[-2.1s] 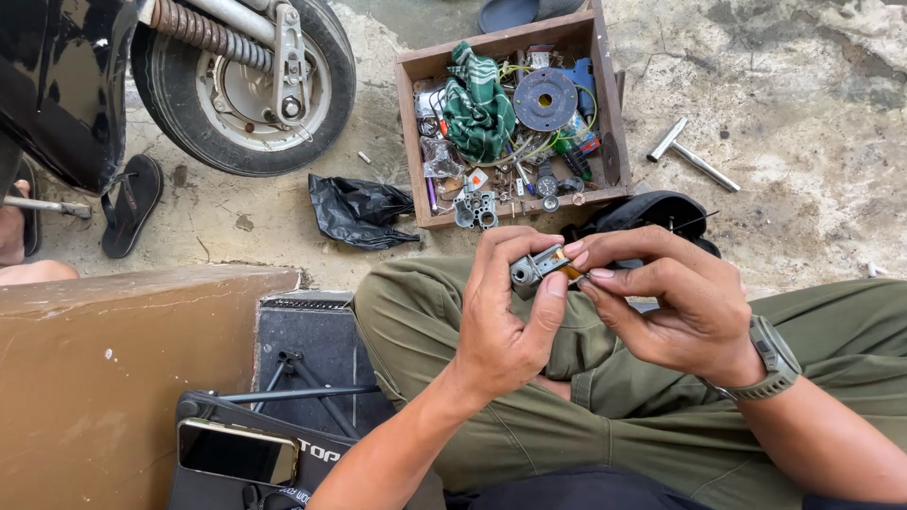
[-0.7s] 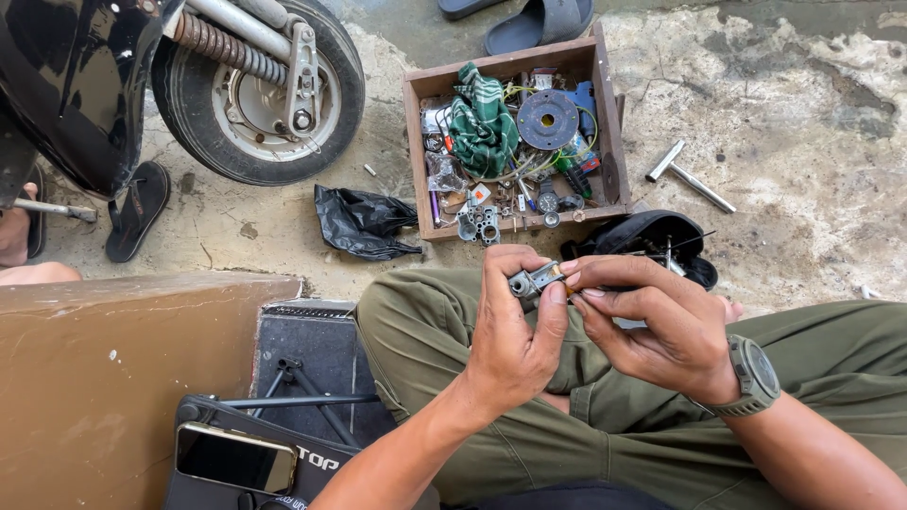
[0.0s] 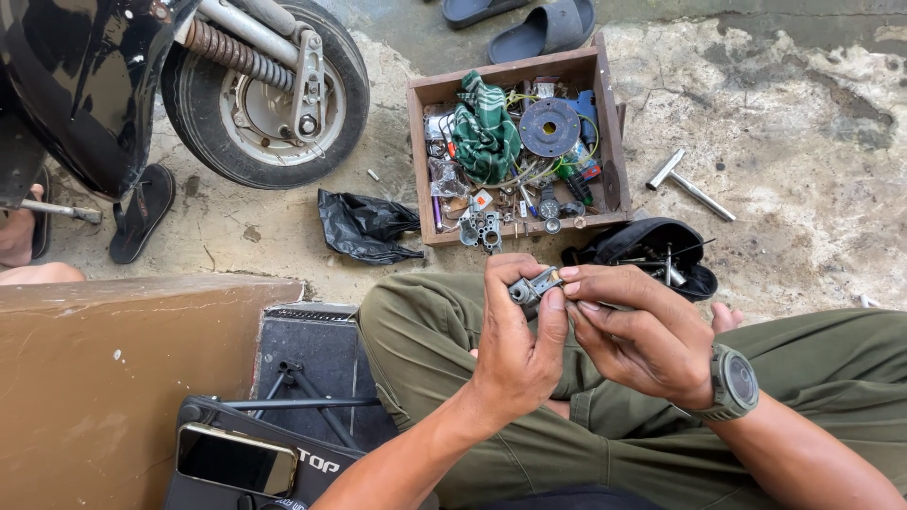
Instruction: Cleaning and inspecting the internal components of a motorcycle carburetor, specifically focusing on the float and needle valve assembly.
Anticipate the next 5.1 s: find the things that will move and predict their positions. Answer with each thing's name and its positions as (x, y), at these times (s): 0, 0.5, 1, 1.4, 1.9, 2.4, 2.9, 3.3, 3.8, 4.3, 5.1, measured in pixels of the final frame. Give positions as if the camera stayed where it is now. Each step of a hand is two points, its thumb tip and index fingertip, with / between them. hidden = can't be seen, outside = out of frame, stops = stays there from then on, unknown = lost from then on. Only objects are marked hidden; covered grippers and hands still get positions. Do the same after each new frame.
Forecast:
grey carburetor part with amber float: (539, 286) (539, 289) (538, 290) (538, 297) (537, 303) stops
left hand: (551, 294)/(536, 273) (551, 294)/(538, 276) (550, 298)/(537, 280) (552, 302)/(536, 285) (547, 310)/(533, 293) stops
right hand: (566, 303)/(577, 308) (564, 305)/(575, 311) (562, 305)/(572, 310) (563, 306)/(574, 317) (567, 320)/(585, 333) (559, 304)/(575, 321) (567, 318)/(579, 325) (568, 326)/(572, 317) (575, 328)/(580, 316) (579, 337)/(598, 342) (583, 332)/(604, 334)

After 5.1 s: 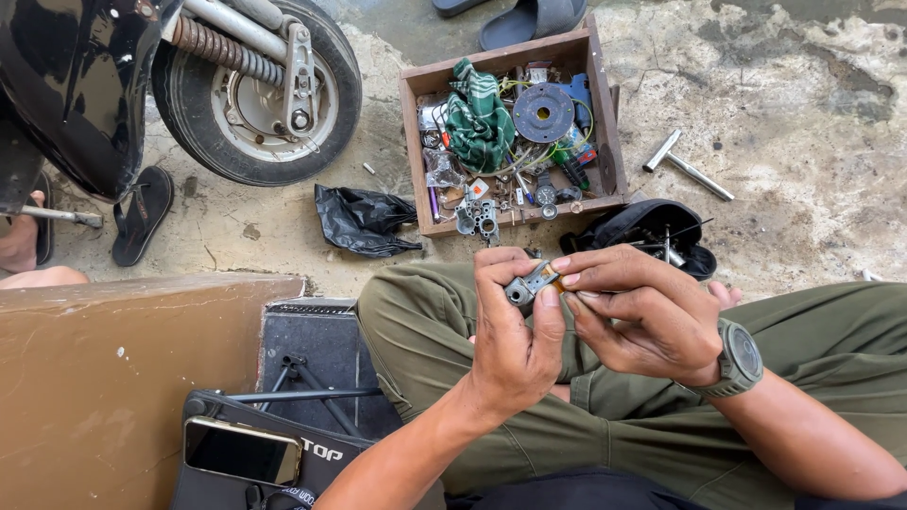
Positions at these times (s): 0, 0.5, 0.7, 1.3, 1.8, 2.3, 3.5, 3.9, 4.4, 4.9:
thin metal pin: (570, 290) (571, 288) (571, 288) (574, 289) (574, 289) (591, 280) (567, 283) (556, 289) (558, 286) hidden
left hand: (542, 292)/(529, 270) (544, 289)/(531, 268) (545, 291)/(532, 269) (547, 290)/(534, 268) (547, 290)/(533, 268) (549, 296)/(538, 270) (531, 289)/(534, 262) (521, 279)/(534, 261) stops
right hand: (575, 310)/(596, 311) (572, 307)/(597, 309) (578, 302)/(596, 303) (579, 307)/(601, 305) (579, 305)/(601, 304) (597, 291)/(622, 290) (574, 301)/(593, 302) (562, 300)/(586, 308) (560, 290)/(570, 297) (560, 291)/(572, 299)

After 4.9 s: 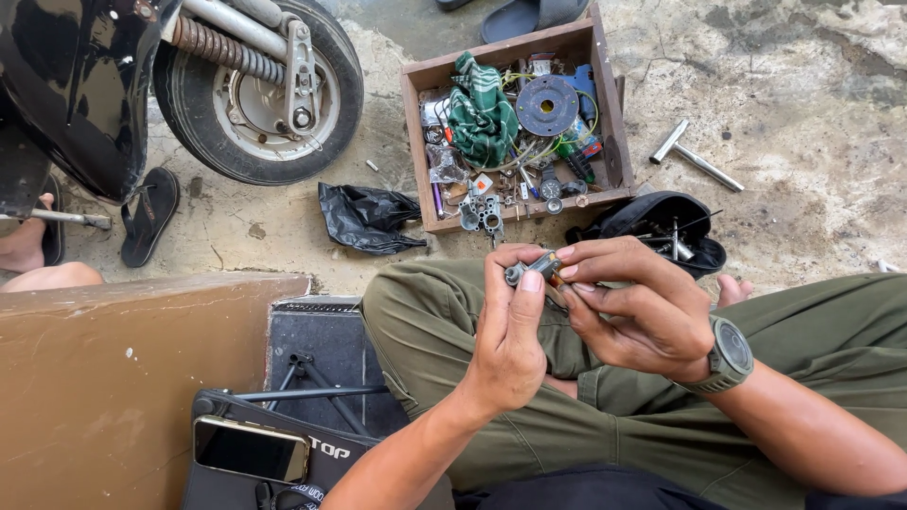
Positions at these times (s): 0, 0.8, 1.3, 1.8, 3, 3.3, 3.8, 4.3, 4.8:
left hand: (526, 277)/(540, 262) (527, 275)/(541, 262) (528, 278)/(543, 262) (528, 278)/(543, 262) (516, 278)/(541, 262) (510, 278)/(537, 263) (504, 281)/(537, 265) stops

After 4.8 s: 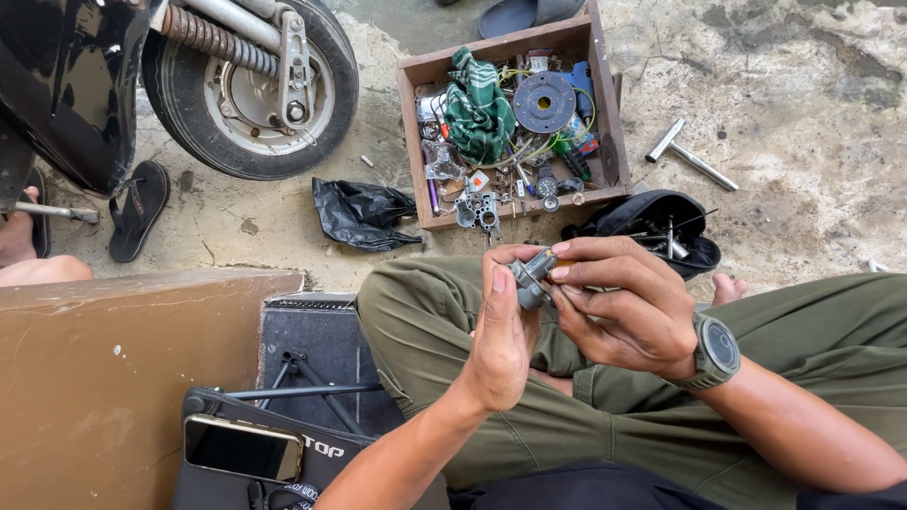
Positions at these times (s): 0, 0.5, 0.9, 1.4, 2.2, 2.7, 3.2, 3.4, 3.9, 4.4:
thin metal pin: hidden hidden hidden hidden hidden hidden hidden hidden (584, 273) (599, 246)
left hand: (497, 281)/(538, 265) (492, 278)/(535, 261) (495, 279)/(536, 261) (493, 279)/(536, 261) (494, 277)/(538, 261) (494, 275)/(538, 258) (495, 277)/(536, 261) (495, 277)/(537, 259) (502, 280)/(542, 261) (545, 273)/(540, 257)
right hand: (548, 287)/(568, 298) (548, 287)/(568, 298) (553, 282)/(570, 293) (551, 283)/(569, 291) (550, 282)/(569, 297) (548, 280)/(568, 295) (549, 285)/(566, 296) (551, 281)/(569, 293) (581, 275)/(601, 279) (608, 251)/(612, 236)

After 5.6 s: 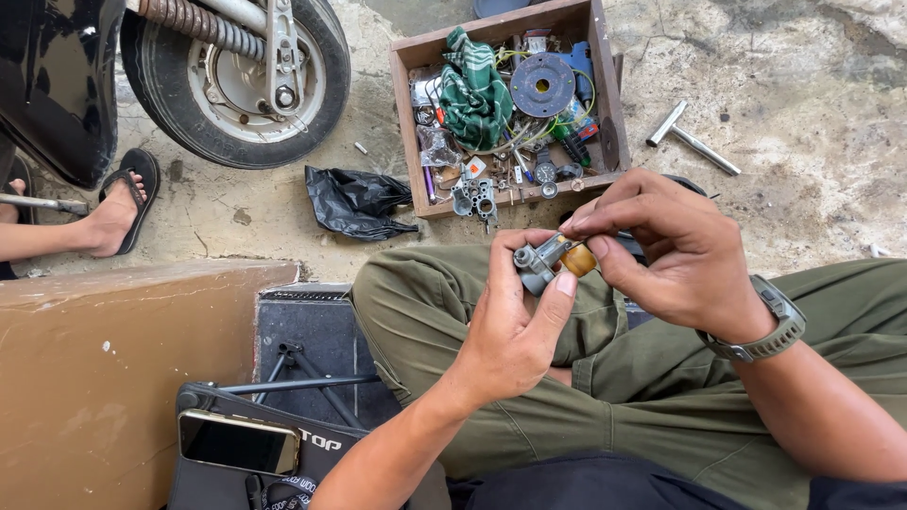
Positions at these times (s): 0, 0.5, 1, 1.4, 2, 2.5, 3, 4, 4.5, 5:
grey carburetor part with amber float: (550, 261) (554, 254) (556, 256) (557, 257) (557, 260) (554, 256) (555, 254) (530, 254) (528, 258) (549, 266)
thin metal pin: (575, 244) (576, 240) (580, 241) (584, 239) (585, 243) (578, 243) (575, 242) (601, 220) (612, 209) (651, 215)
left hand: (566, 278)/(550, 249) (575, 275)/(558, 231) (578, 278)/(559, 234) (578, 280)/(559, 235) (581, 285)/(559, 235) (579, 282)/(557, 231) (581, 279)/(561, 229) (536, 255)/(540, 235) (545, 265)/(534, 240) (558, 277)/(551, 219)
right hand: (589, 236)/(577, 228) (591, 236)/(584, 235) (600, 235)/(590, 237) (604, 232)/(597, 234) (605, 237)/(601, 240) (600, 241)/(593, 237) (594, 240)/(587, 239) (619, 213)/(619, 213) (635, 213)/(631, 199) (648, 240)/(649, 210)

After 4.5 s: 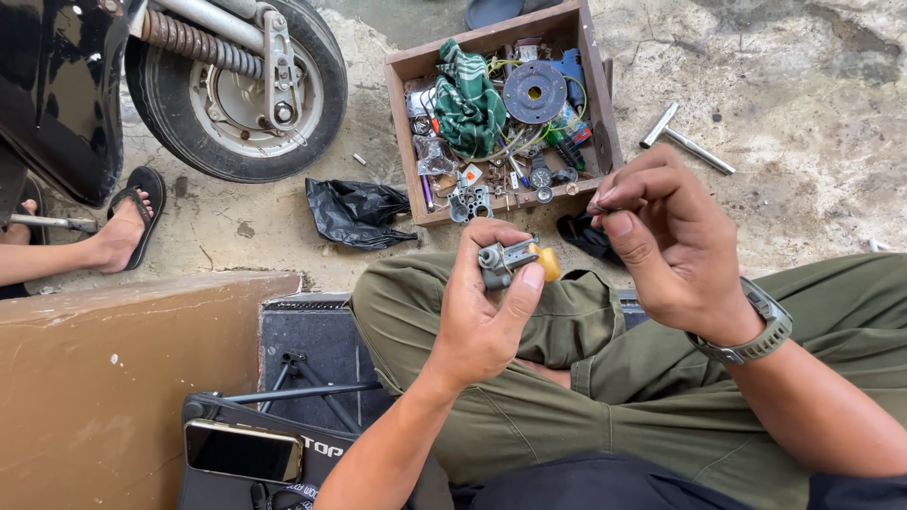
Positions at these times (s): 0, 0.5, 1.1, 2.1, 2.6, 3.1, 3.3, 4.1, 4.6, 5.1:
grey carburetor part with amber float: (516, 262) (535, 269) (544, 277) (551, 277) (552, 278) (551, 277) (551, 276) (550, 284) (550, 282) (555, 278)
thin metal pin: (595, 213) (630, 218) (576, 281) (579, 276) (576, 276) (577, 278) (573, 279) (571, 283) (573, 290) hidden
left hand: (532, 268)/(522, 245) (544, 280)/(535, 224) (557, 287)/(527, 223) (566, 293)/(540, 238) (566, 290)/(541, 240) (563, 285)/(545, 239) (563, 282)/(545, 236) (569, 296)/(550, 238) (569, 292)/(549, 229) (573, 301)/(548, 221)
right hand: (617, 217)/(613, 203) (628, 242)/(629, 213) (591, 285)/(597, 276) (596, 288)/(600, 282) (595, 295)/(597, 281) (596, 306)/(612, 294) (594, 302)/(606, 293) (592, 299)/(601, 293) (592, 303)/(597, 296) (601, 308)/(593, 282)

